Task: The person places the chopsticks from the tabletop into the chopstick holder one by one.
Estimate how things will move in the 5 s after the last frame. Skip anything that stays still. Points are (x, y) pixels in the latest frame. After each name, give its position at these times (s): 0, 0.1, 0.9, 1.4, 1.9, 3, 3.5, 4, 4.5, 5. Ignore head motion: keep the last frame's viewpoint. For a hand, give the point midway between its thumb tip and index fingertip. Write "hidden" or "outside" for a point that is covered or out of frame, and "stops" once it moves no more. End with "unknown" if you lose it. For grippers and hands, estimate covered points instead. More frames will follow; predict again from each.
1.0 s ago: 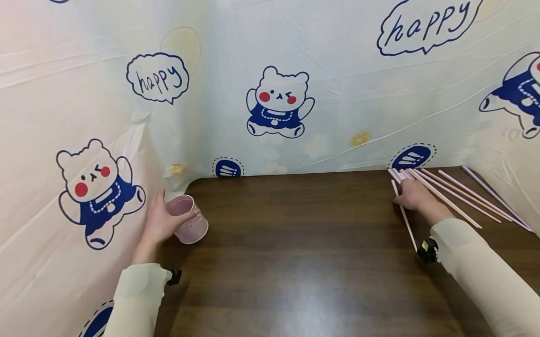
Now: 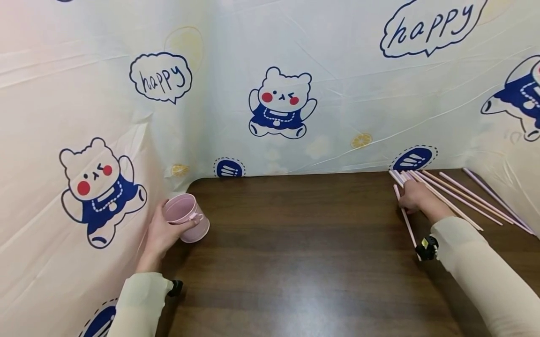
pink cup-shaped chopstick holder: (186, 218) (186, 217) (188, 214) (192, 212) (207, 208) (249, 202) (270, 201) (290, 203) (311, 205) (322, 207)
pink chopstick: (407, 222) (407, 223) (403, 221) (395, 214) (387, 204) (377, 182) (371, 167) (363, 152) (356, 144) (346, 157)
left hand: (173, 210) (172, 210) (176, 208) (183, 208) (198, 203) (239, 199) (262, 197) (283, 198) (303, 201) (315, 203)

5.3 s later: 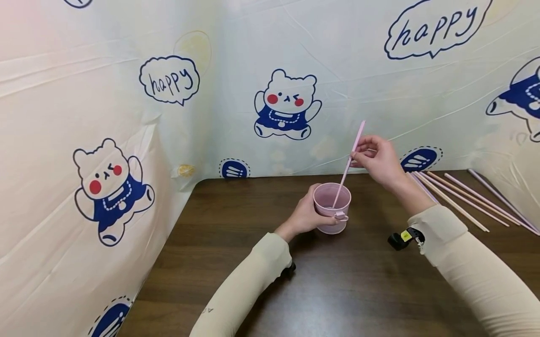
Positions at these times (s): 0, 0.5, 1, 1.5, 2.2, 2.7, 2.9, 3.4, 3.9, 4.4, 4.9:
pink chopstick: (348, 166) (347, 178) (345, 183) (343, 185) stops
right hand: (345, 150) (342, 164) (339, 170) (336, 173) (334, 173) (337, 169) (342, 165) (370, 157) (384, 168) (391, 181) (395, 187)

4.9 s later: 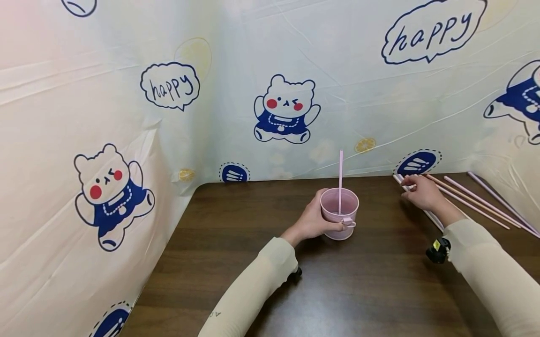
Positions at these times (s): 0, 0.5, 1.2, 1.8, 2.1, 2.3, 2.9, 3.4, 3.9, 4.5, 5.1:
pale pinkish-white chopstick: (425, 209) (425, 209) (416, 206) (408, 209) (407, 211) (406, 211) (406, 212) (405, 212) (407, 211) (403, 207) (393, 192)
right hand: (395, 190) (398, 193) (401, 198) (400, 200) (399, 202) (399, 203) (398, 204) (397, 205) (399, 204) (393, 198) (383, 183)

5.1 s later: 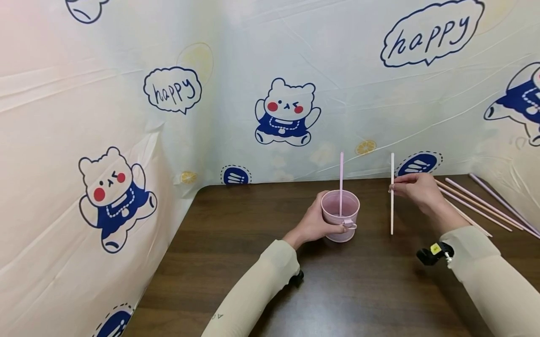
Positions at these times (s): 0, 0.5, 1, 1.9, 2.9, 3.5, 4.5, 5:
pale pinkish-white chopstick: (392, 194) (385, 174) (375, 157) (360, 172) (351, 183) (348, 188) (344, 190) (344, 190)
right hand: (383, 184) (376, 165) (368, 149) (355, 164) (344, 176) (341, 181) (358, 169) (387, 168)

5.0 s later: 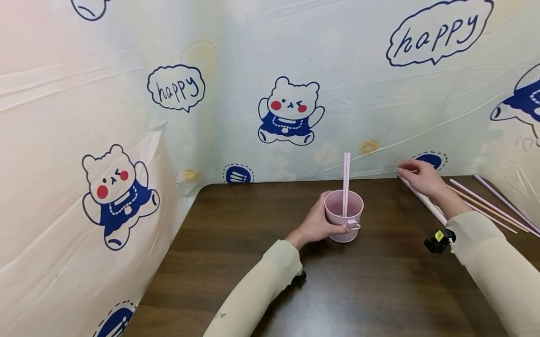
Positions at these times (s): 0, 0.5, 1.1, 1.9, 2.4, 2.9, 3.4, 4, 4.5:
lavender chopstick: (432, 209) (432, 209) (426, 207) (410, 211) (405, 214) (405, 216) (405, 221) (404, 221) (399, 218)
right hand: (391, 168) (402, 173) (402, 179) (395, 197) (395, 200) (394, 202) (392, 204) (391, 205) (388, 199)

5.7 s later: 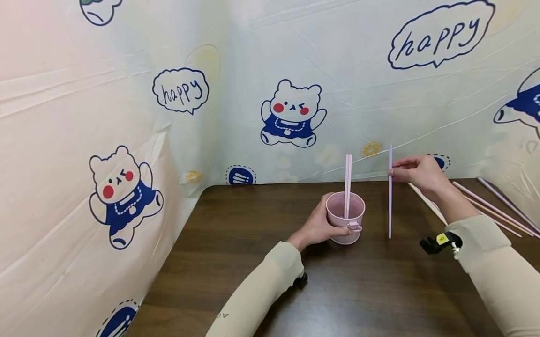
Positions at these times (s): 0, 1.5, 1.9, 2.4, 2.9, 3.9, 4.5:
lavender chopstick: (391, 192) (369, 168) (359, 174) (351, 186) (348, 190) stops
right hand: (382, 170) (367, 154) (357, 160) (345, 173) (339, 180) (349, 175) (373, 175)

